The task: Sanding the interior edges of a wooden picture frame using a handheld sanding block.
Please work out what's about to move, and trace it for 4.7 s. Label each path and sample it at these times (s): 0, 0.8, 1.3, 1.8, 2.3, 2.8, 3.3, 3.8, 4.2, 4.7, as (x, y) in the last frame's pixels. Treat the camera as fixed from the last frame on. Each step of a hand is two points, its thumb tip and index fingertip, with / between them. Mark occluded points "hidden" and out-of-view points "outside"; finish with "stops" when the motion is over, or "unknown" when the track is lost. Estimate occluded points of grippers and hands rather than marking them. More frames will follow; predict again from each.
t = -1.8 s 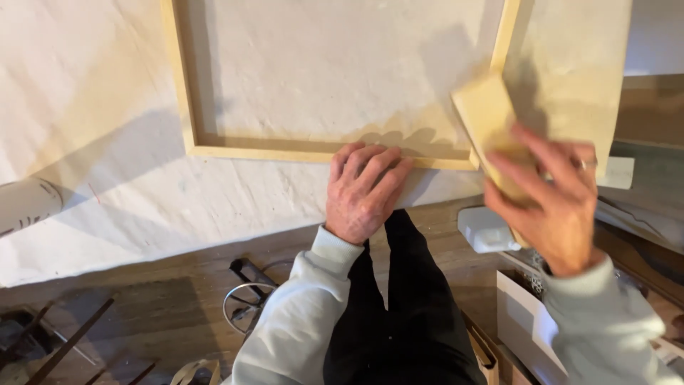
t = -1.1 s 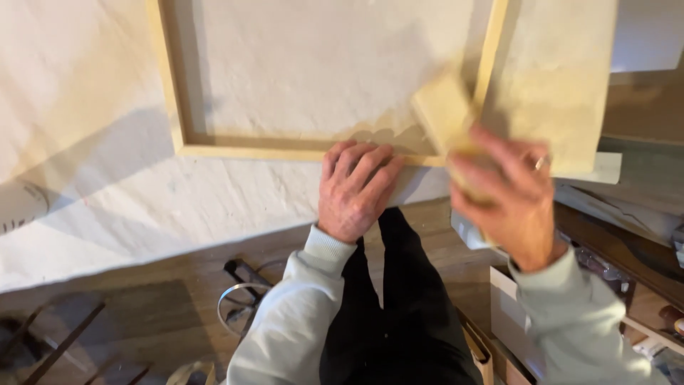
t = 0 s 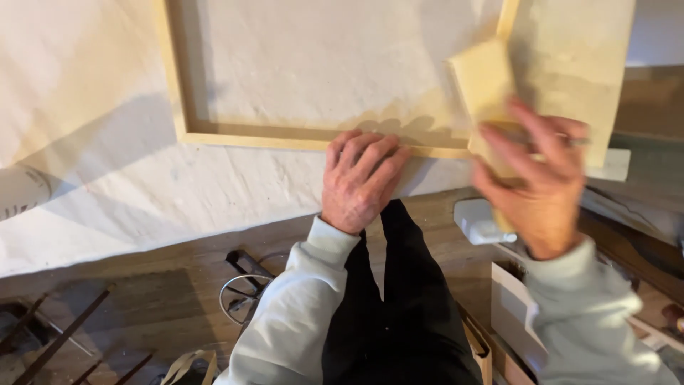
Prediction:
wooden sanding block: (497, 123) (497, 159) (458, 157) (494, 124) (492, 162) (454, 161) (471, 138) (500, 134) (449, 175) (603, 279)
left hand: (397, 167)/(405, 150) (400, 164)/(408, 148) (399, 167)/(407, 151) (398, 169)/(406, 153) (395, 169)/(406, 152) (395, 171)/(405, 154) (392, 175)/(403, 156) (393, 172)/(403, 157) (390, 175)/(400, 156) (436, 224)/(453, 203)
right hand: (477, 171)/(480, 149) (479, 190)/(477, 170) (468, 187)/(465, 169) (477, 172)/(480, 151) (462, 182)/(461, 164) (465, 191)/(462, 168) (476, 184)/(471, 165) (489, 182)/(485, 169) (489, 190)/(488, 172) (624, 311)/(640, 279)

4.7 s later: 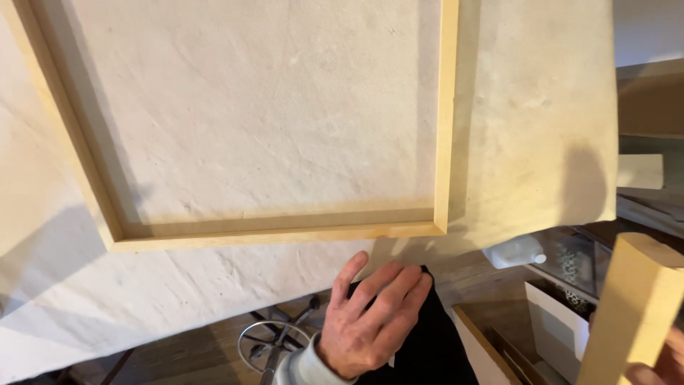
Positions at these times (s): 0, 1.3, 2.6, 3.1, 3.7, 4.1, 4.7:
wooden sanding block: (633, 315) (459, 198) (444, 204) (446, 215) (468, 205) (445, 214) (455, 179)
left hand: (408, 301)/(421, 279) (382, 254)/(376, 227) (385, 255)/(381, 227) stops
right hand: (662, 354)/(677, 316) (453, 239)/(446, 217) (452, 240)/(448, 217) (450, 248)/(442, 222) (456, 246)/(446, 220) (448, 247)/(441, 222) (453, 238)/(446, 212)

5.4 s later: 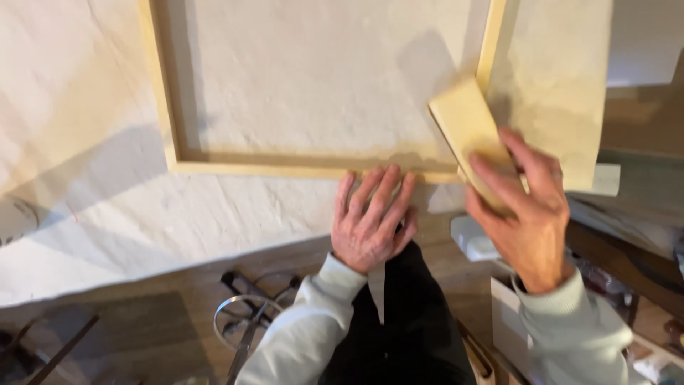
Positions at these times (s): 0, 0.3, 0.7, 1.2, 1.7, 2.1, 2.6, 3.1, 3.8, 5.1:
wooden sanding block: (477, 148) (453, 160) (480, 162) (457, 176) (445, 165) (472, 171) (447, 178) (455, 146) (457, 181) (478, 143)
right hand: (467, 193)/(467, 165) (457, 195)/(459, 168) (463, 200)/(466, 173) (457, 210)/(455, 183) (456, 202)/(458, 176) (462, 207)/(461, 182) (459, 208)/(459, 180) (459, 197)/(460, 170) (459, 210)/(459, 185) (467, 193)/(470, 170)

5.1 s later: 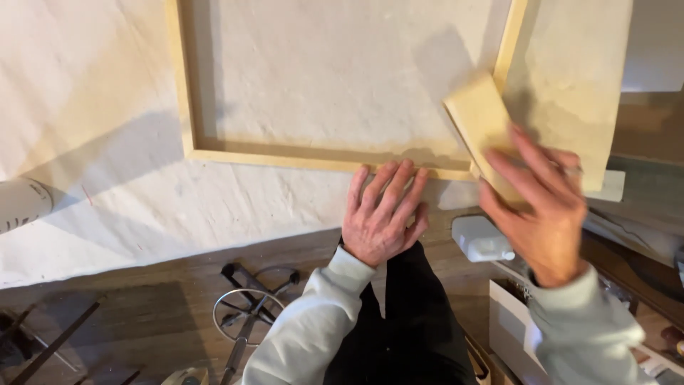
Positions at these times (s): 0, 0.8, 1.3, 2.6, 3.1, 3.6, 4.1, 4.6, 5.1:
wooden sanding block: (493, 144) (489, 172) (454, 173) (507, 155) (494, 173) (463, 189) (453, 177) (471, 153) (498, 156)
right hand: (479, 193)/(484, 170) (470, 204)/(474, 182) (466, 202)/(469, 174) (494, 204)/(497, 186) (483, 211)/(483, 208) (471, 216)/(468, 213) (468, 213)/(468, 198) (471, 206)/(474, 184) (476, 204)/(482, 180)

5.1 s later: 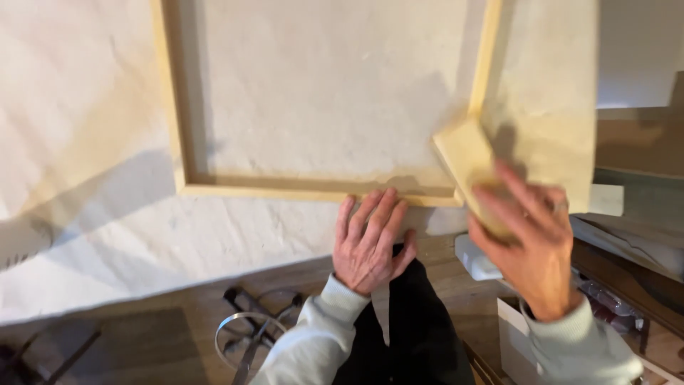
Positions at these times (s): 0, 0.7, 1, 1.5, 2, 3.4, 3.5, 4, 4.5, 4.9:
wooden sanding block: (480, 180) (435, 195) (438, 199) (464, 180) (482, 193) (464, 208) (474, 175) (474, 188) (461, 202) (463, 171)
right hand: (463, 226)/(466, 203) (455, 230)/(455, 213) (460, 233)/(459, 220) (461, 230)/(462, 220) (465, 234)/(469, 212) (461, 241)/(456, 239) (467, 227)/(467, 209) (461, 227)/(462, 208) (459, 237)/(453, 229) (461, 221)/(462, 199)

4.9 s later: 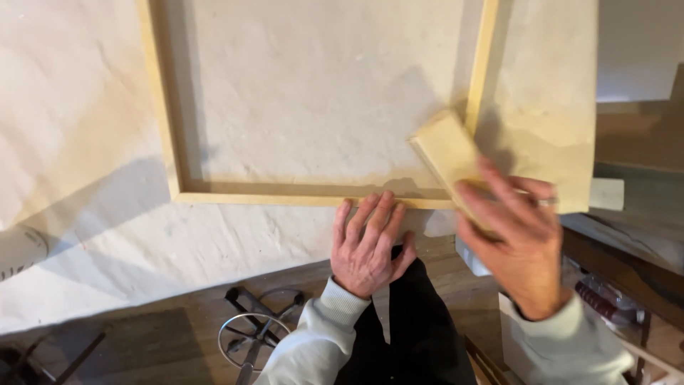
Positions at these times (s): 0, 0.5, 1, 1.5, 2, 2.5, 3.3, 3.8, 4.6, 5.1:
wooden sanding block: (461, 174) (460, 174) (449, 188) (442, 207) (451, 178) (463, 202) (437, 183) (486, 187) (434, 216) (450, 184)
left hand: (407, 234)/(398, 205) (406, 234)/(399, 204) (406, 232)/(399, 205) (404, 233)/(397, 204) (401, 236)/(393, 211) (402, 234)/(391, 216) (400, 238)/(390, 219) (400, 234)/(391, 215) (400, 235)/(392, 217) (396, 235)/(386, 218)
right hand: (459, 224)/(459, 203) (457, 222)/(462, 196) (459, 221)/(459, 198) (457, 231)/(456, 209) (455, 223)/(455, 202) (455, 240)/(447, 225) (449, 226)/(448, 222) (465, 231)/(471, 214) (447, 239)/(451, 216) (460, 229)/(457, 228)

